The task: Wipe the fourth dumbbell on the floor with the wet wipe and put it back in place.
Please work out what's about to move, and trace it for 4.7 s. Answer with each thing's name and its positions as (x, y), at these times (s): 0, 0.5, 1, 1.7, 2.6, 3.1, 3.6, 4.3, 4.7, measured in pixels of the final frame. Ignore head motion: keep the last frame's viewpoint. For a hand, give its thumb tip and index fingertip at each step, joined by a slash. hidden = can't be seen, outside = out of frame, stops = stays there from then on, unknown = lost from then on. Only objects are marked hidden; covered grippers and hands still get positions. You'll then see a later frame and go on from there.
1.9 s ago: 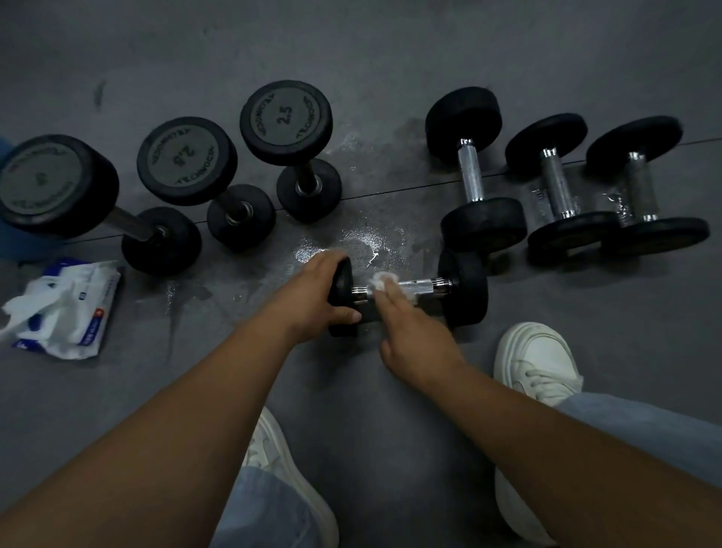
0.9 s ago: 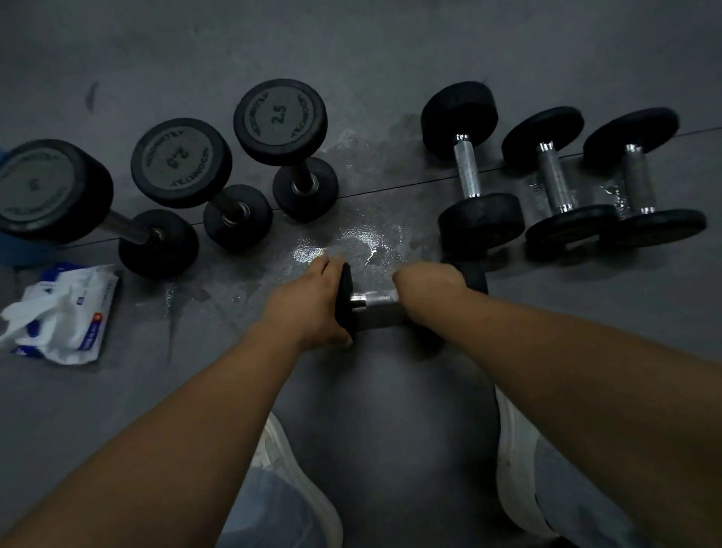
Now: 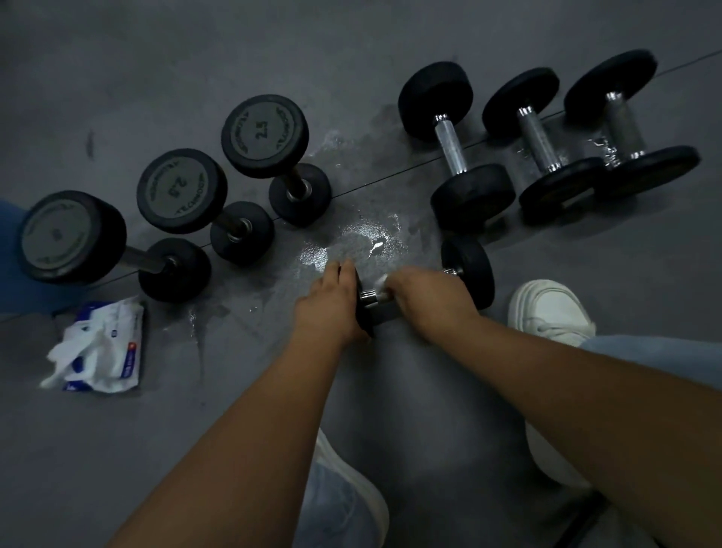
black dumbbell with chrome handle: (411, 286) (410, 285) (410, 285) (415, 297) (405, 285) (415, 301) (409, 286) stops
crumpled white wet wipe: (382, 285) (379, 274) (389, 273) (393, 298) (408, 267) (392, 277) (375, 287) (379, 280) (387, 264)
left hand: (367, 343)/(346, 257) (366, 343)/(347, 258) (367, 342)/(347, 257) (371, 347)/(352, 282) (374, 339)/(337, 265) (384, 349)/(354, 287) (377, 344)/(344, 271) stops
right hand: (393, 289)/(382, 281) (397, 292)/(380, 276) (400, 299)/(380, 274) (396, 312)/(383, 292) (418, 288)/(402, 272) (425, 291)/(414, 287) (390, 302)/(373, 287) (393, 302)/(373, 279) (414, 313)/(382, 268)

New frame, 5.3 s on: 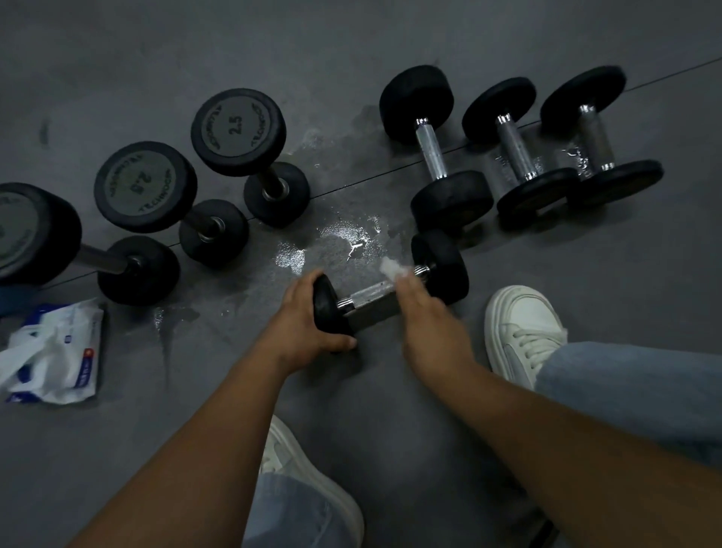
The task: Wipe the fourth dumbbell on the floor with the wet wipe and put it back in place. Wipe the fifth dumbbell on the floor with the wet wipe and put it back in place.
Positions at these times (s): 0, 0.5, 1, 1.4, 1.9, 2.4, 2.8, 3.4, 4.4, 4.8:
black dumbbell with chrome handle: (385, 288) (386, 292) (404, 322) (399, 301) (398, 309) (401, 315) (394, 309) (391, 308) (358, 295) (379, 303)
crumpled white wet wipe: (393, 269) (352, 278) (379, 328) (375, 300) (401, 296) (386, 312) (374, 325) (387, 304) hidden hidden
left hand: (352, 345)/(323, 269) (354, 353)/(320, 277) (357, 388)/(336, 297) (350, 355)/(334, 277) (352, 369)/(335, 281) (354, 369)/(332, 279) (354, 375)/(328, 286) (357, 332)/(310, 284) (386, 318)/(392, 226) (410, 342)/(405, 230)
right hand: (418, 327)/(401, 270) (365, 314)/(351, 292) (385, 349)/(382, 329) (376, 306)/(374, 293) (409, 307)/(411, 295) (389, 320)/(394, 312) (375, 316)/(378, 307) (393, 303)/(380, 295) (457, 291)/(430, 226) (509, 277)/(487, 197)

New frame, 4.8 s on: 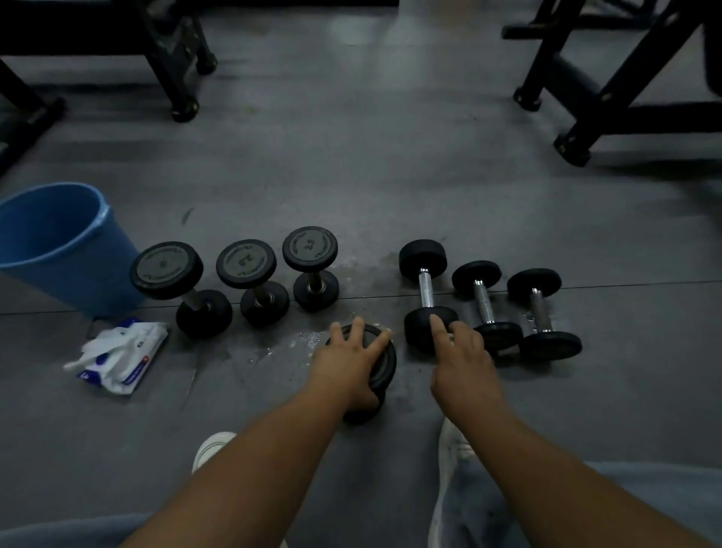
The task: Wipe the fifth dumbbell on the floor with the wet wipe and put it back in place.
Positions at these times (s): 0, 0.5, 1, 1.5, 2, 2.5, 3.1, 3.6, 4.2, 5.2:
black dumbbell with chrome handle: (362, 375) (356, 328) (379, 263) stops
black dumbbell with chrome handle: (426, 290) (426, 290) (426, 290) (426, 290) (429, 292) (405, 327) (334, 399) (338, 397) (336, 393) (335, 392)
crumpled white wet wipe: hidden hidden hidden hidden hidden hidden (334, 416) (303, 403) hidden (304, 419)
left hand: (374, 399)/(388, 326) (385, 330)/(388, 268) (401, 263)/(401, 212) (419, 292)/(426, 237) (431, 329)/(439, 319) (383, 373)/(395, 369) (280, 431)/(296, 424) (290, 438)/(291, 376) stops
right hand: (443, 370)/(437, 319) (434, 300)/(429, 257) (441, 236)/(433, 199) (452, 256)/(447, 224) (453, 295)/(445, 263) (432, 311)/(415, 287) (335, 417)/(332, 410) (305, 405)/(298, 401) (303, 409)/(298, 393) (308, 420)/(303, 426)

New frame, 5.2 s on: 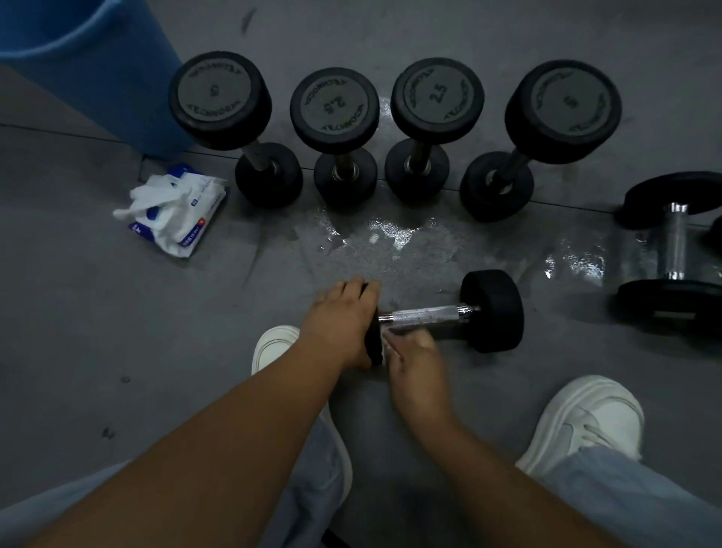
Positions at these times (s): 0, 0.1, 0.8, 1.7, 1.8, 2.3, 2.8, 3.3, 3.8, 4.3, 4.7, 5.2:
right hand: (391, 346)/(383, 349) (392, 351)/(381, 344) (380, 335)/(375, 333) (390, 317)/(385, 318) (385, 304)/(382, 305) (386, 331)/(379, 325) (389, 326)/(384, 323) (390, 344)/(385, 357) (383, 343)/(385, 338) (373, 312)/(362, 319) (379, 326)/(367, 323) (387, 332)/(376, 327)

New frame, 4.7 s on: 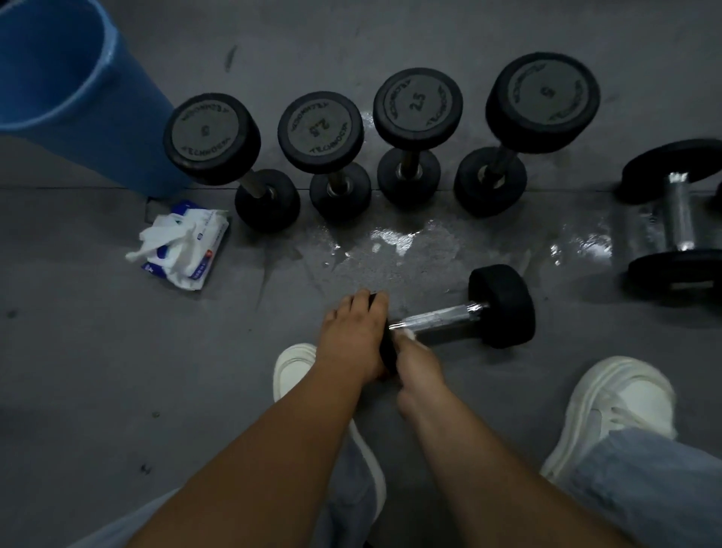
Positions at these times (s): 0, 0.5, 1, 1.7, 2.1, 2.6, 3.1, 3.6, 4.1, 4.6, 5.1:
black dumbbell with chrome handle: (437, 319) (439, 314) (438, 311) stops
left hand: (391, 358)/(385, 289) (383, 365)/(386, 283) (384, 363)/(387, 276) (384, 364)/(389, 276) (384, 365)/(386, 278) (383, 364)/(384, 279) (383, 363)/(385, 279) (382, 363)/(385, 279) (382, 359)/(385, 275) (397, 362)/(379, 274) (393, 360)/(379, 278)
right hand: (394, 332)/(382, 331) (402, 337)/(391, 334) (399, 334)/(388, 335) (399, 335)/(393, 336) (401, 315)/(398, 318) (389, 343)/(391, 302) (405, 357)/(401, 321) (388, 343)/(394, 299) (400, 342)/(397, 306) (396, 341)/(386, 338) (388, 337)/(376, 332)

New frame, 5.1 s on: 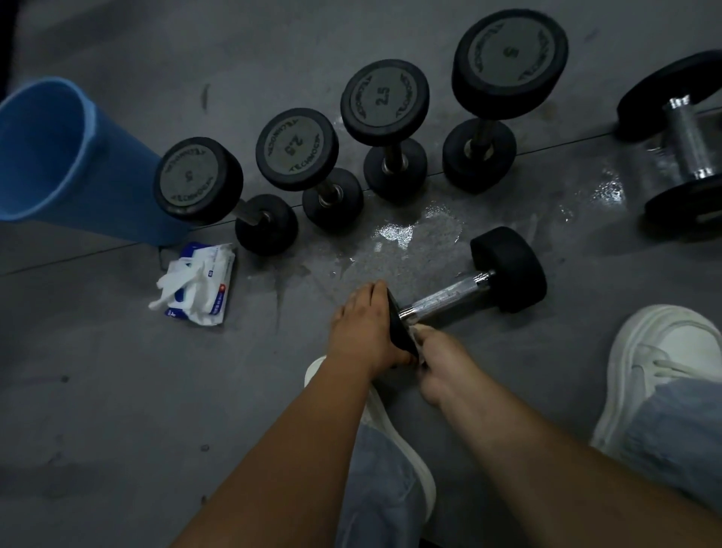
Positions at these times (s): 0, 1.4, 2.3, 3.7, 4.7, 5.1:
crumpled white wet wipe: (416, 341) (479, 335) (495, 294) (482, 300) (468, 265) (471, 293)
right hand: (403, 336)/(391, 333) (472, 329)/(465, 324) (479, 269)/(470, 278) (483, 297)/(470, 286) (476, 280)/(475, 282) (479, 316)/(479, 303)

